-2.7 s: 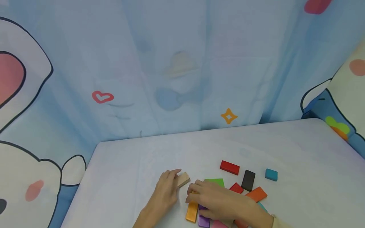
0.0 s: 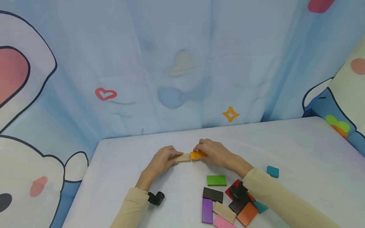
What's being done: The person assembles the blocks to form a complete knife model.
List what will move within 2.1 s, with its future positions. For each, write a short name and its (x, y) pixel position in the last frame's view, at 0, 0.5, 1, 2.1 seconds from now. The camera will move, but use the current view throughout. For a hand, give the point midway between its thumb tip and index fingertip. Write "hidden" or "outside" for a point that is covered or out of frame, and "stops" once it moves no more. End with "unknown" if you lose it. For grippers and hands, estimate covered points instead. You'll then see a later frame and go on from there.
right hand: (207, 155) (206, 156) (206, 156) (230, 163)

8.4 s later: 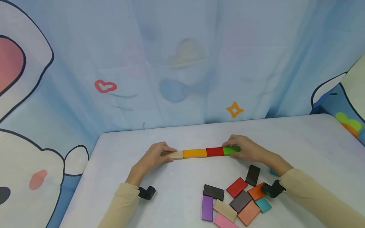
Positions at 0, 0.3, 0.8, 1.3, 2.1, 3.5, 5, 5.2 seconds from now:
black block: (253, 175) (253, 175) (253, 175) (254, 177) (253, 174) (250, 150) stops
right hand: (234, 151) (234, 151) (234, 160) (257, 182) (255, 177) (253, 150) (218, 193) (217, 192)

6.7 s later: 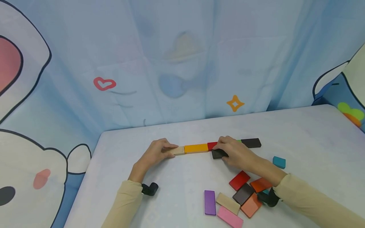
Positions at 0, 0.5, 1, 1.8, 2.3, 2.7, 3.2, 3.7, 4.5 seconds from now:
purple block: (210, 203) (210, 203) (210, 203) (210, 204) (209, 203) (208, 203) (207, 157) (204, 155) (205, 155)
right hand: (227, 153) (227, 153) (227, 153) (215, 199) (216, 205) (214, 204) (213, 159) (211, 155) (212, 154)

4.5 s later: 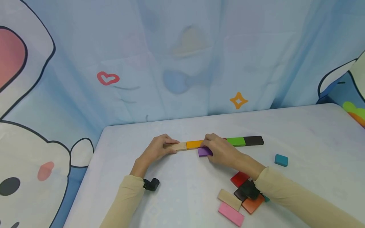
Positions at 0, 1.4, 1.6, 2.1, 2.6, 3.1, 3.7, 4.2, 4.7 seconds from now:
natural wood block: (230, 199) (230, 199) (230, 199) (230, 199) (228, 200) (226, 199) (221, 199) (221, 198) (222, 159)
right hand: (214, 151) (232, 151) (232, 152) (225, 173) (229, 199) (223, 197) (220, 199) (224, 200) (226, 161)

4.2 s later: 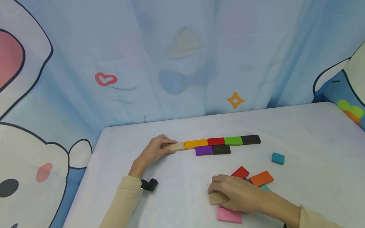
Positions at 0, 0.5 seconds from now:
natural wood block: (219, 197) (219, 158)
right hand: (222, 199) (223, 159)

